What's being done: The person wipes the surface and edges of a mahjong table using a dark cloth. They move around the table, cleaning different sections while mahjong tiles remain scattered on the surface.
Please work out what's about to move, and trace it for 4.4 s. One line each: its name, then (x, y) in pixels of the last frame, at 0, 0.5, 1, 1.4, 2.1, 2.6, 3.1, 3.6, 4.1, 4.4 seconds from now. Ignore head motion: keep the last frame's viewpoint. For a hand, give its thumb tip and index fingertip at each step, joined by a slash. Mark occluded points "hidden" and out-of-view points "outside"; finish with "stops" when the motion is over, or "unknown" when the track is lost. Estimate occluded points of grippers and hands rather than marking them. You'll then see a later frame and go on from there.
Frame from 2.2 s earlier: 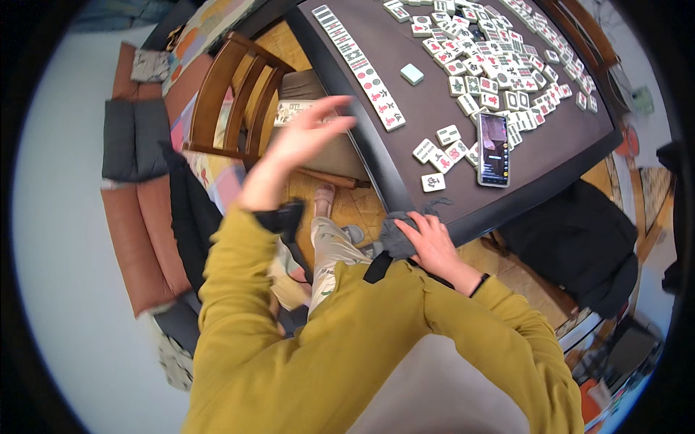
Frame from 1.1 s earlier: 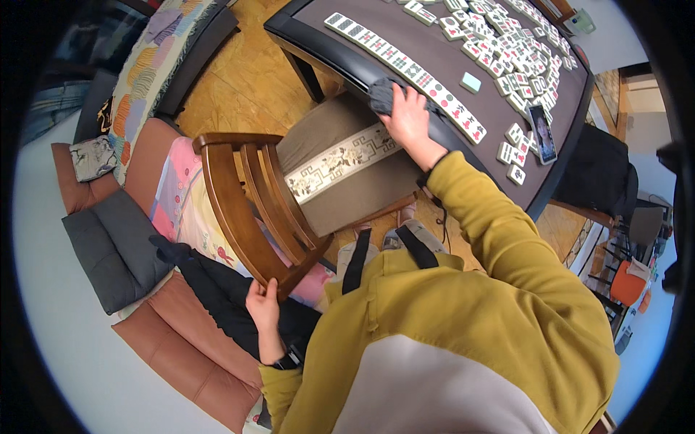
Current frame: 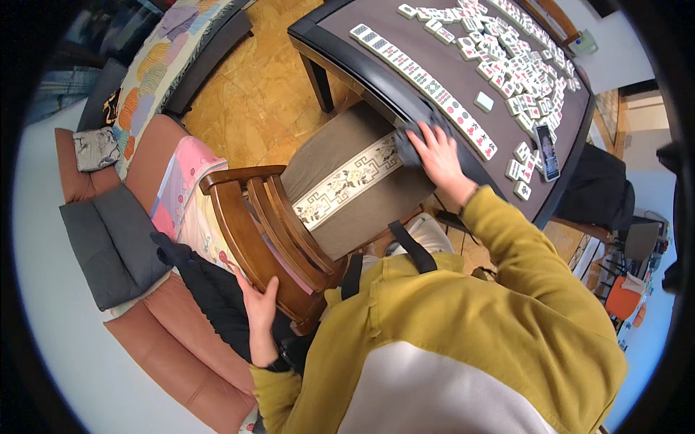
dark gray cloth: (417, 141) (398, 123) (327, 72) (465, 190) (480, 223) (485, 245) (493, 267) (490, 324) (519, 301) (503, 312)
left hand: (273, 279)/(238, 265) (257, 253)/(228, 243) (253, 258)/(226, 247) (252, 250)/(225, 241) (239, 242)/(214, 232) (254, 266)/(236, 252) (452, 217)/(441, 204) (475, 198)/(465, 195) (468, 198)/(457, 190) (468, 200)/(457, 191)
right hand: (426, 153)/(412, 132) (411, 150)/(404, 141) (331, 76)/(323, 68) (468, 216)/(465, 210) (480, 246)/(478, 236) (479, 263)/(477, 254) (489, 274)/(488, 265) (484, 328)/(497, 320) (513, 307)/(522, 299) (497, 317)/(508, 307)

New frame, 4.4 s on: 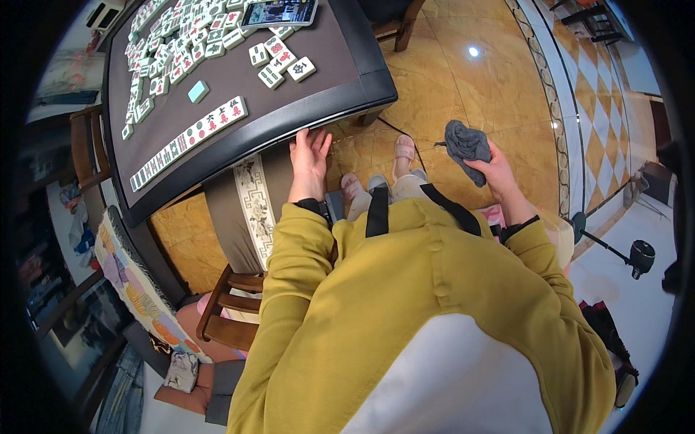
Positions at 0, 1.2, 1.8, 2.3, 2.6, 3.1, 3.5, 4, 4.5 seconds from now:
dark gray cloth: (467, 148) (469, 145) (460, 140) (426, 134) (330, 166) (395, 132) (396, 152) (465, 75) (419, 130)
black rectangular box: hidden (320, 134) (317, 129) (298, 135) (304, 107) (327, 165) (314, 119) (365, 165) (352, 162)
left hand: (306, 127)/(301, 128) (318, 140)/(320, 136) (320, 150)/(311, 131) (290, 161)/(288, 145) (321, 182)/(323, 159) (280, 190)/(310, 166) (274, 123)/(276, 80) (319, 164)/(355, 126) (376, 220)/(354, 137)
right hand: (466, 160)/(467, 136) (469, 158)/(470, 133) (460, 153)/(461, 129) (427, 161)/(432, 123) (349, 183)/(333, 149) (392, 160)/(374, 127) (381, 190)/(395, 129) (439, 97)/(463, 54) (407, 161)/(430, 102)

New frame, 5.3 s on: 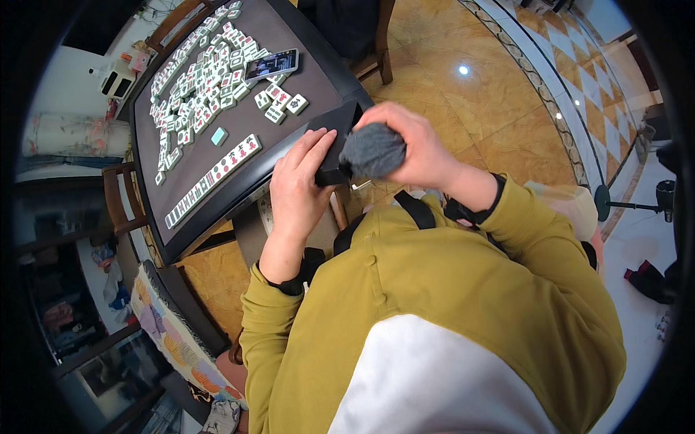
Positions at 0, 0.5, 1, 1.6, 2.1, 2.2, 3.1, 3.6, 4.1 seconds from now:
dark gray cloth: (372, 151) (355, 140) (387, 154) (369, 171) (404, 140) (424, 140) (455, 131) (451, 131) (444, 130)
black rectangular box: (335, 139) (312, 160) (324, 162) (345, 178) (306, 186) (309, 179) (323, 160) stops
left hand: (326, 176)/(333, 133) (322, 171)/(309, 138) (315, 179)/(305, 165) (336, 188)/(334, 181) (310, 193)/(311, 193) (314, 185)/(317, 186) (326, 161)/(329, 163) (318, 160)/(318, 168) (318, 155)/(321, 164)
right hand: (368, 155)/(369, 125) (369, 145)/(361, 112) (402, 164)/(370, 125) (378, 182)/(350, 144) (407, 149)/(396, 117) (425, 144)/(418, 117) (457, 133)/(452, 107) (451, 132)/(446, 108) (445, 131)/(439, 108)

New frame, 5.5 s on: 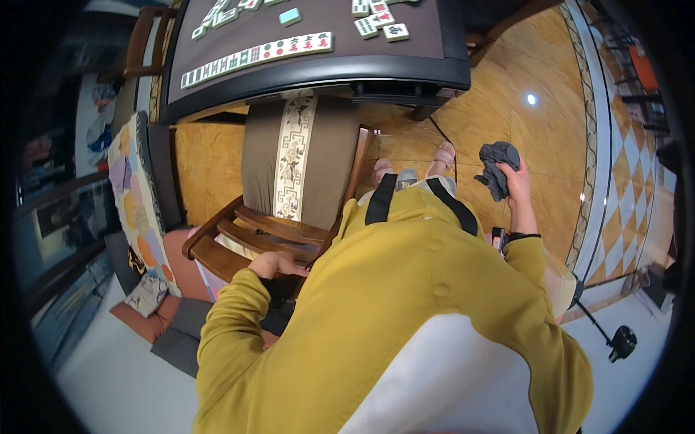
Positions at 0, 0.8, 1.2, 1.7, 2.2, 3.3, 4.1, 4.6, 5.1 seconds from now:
dark gray cloth: (497, 167) (469, 108) (481, 103) (524, 81) (488, 60) (470, 62) (444, 62) (302, 72) (374, 87)
wooden chair with brown cushion: (282, 206) (281, 202) (283, 193) (286, 185) (286, 185) hidden hidden hidden hidden
left hand: (310, 275)/(308, 263) (310, 292)/(300, 280) (309, 298)/(309, 286) (404, 289)/(398, 278) (351, 135)/(342, 134) (244, 96)/(261, 87) (228, 91)/(227, 74) (191, 82)/(187, 72) (188, 85)/(189, 77)
right hand: (499, 163)/(505, 149) (469, 106)/(470, 92) (482, 101)/(484, 87) (523, 77)/(520, 65) (491, 59)/(485, 45) (473, 60)/(483, 59) (435, 65)/(454, 62) (305, 85)/(301, 73) (354, 85)/(376, 78)

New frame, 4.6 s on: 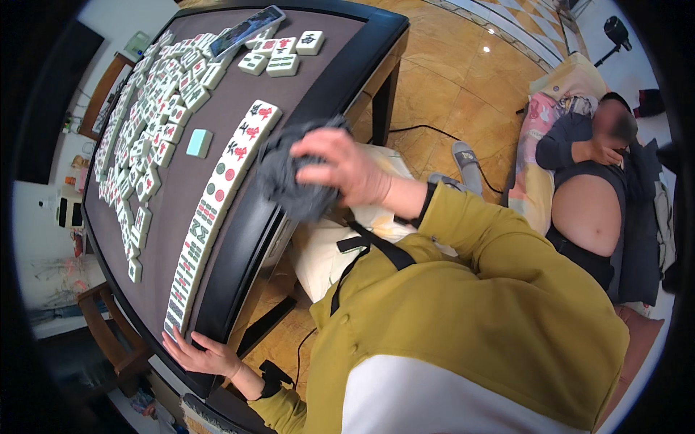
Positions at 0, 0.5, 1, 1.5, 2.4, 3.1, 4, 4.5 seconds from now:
dark gray cloth: (298, 174) (368, 121) (340, 181) (228, 350) (223, 328) (235, 308) (238, 307) (195, 368)
left hand: (189, 334)/(172, 326) (190, 340)/(181, 330) (196, 331)/(189, 324) (246, 387)/(223, 386) (253, 347)/(232, 340) (253, 321)/(217, 301) (252, 341)/(221, 323) (197, 389)/(182, 384)
right hand: (316, 190)/(303, 170) (351, 141)/(357, 113) (344, 181)/(331, 189) (250, 360)/(239, 362) (249, 327)/(226, 338) (273, 286)/(239, 294) (313, 180)/(290, 175) (371, 86)/(355, 73)

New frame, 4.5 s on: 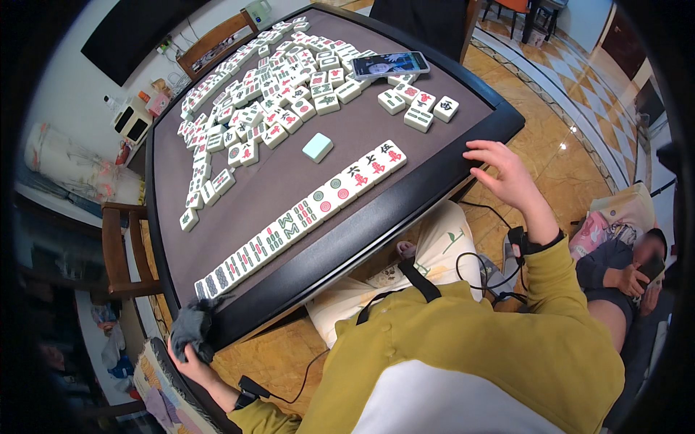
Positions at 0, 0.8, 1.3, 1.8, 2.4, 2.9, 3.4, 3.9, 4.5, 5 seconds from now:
dark gray cloth: (194, 328) (193, 336) (192, 332) (192, 331) (195, 326) (198, 328) (197, 327) (196, 327) (196, 317) (209, 300)
smartphone: (390, 65) (388, 66) (449, 69) (454, 84) stops
row of mahjong tiles: (299, 217) (299, 217) (299, 217) (299, 217) (261, 247) (232, 271) (221, 266) hidden hidden hidden
green-backed mahjong tile: (317, 148) (317, 148) (317, 148) (317, 148) (314, 145) (307, 118) stops
left hand: (186, 346)/(174, 335) (184, 349)/(173, 343) (182, 347)/(171, 342) (183, 344)/(171, 342) (190, 339)/(176, 338) (194, 339)/(179, 336) (193, 341)/(179, 336) (188, 343)/(174, 339) (196, 327)/(177, 323) (215, 313)/(193, 298)
right hand: (475, 170)/(468, 153) (423, 83)/(387, 50) (465, 97)/(466, 55) (453, 101)/(454, 65) (331, 184)/(306, 203) (276, 254)/(256, 271) (237, 284)/(212, 292) (321, 159)/(290, 125) (455, 101)/(444, 56) (466, 100)/(467, 62)

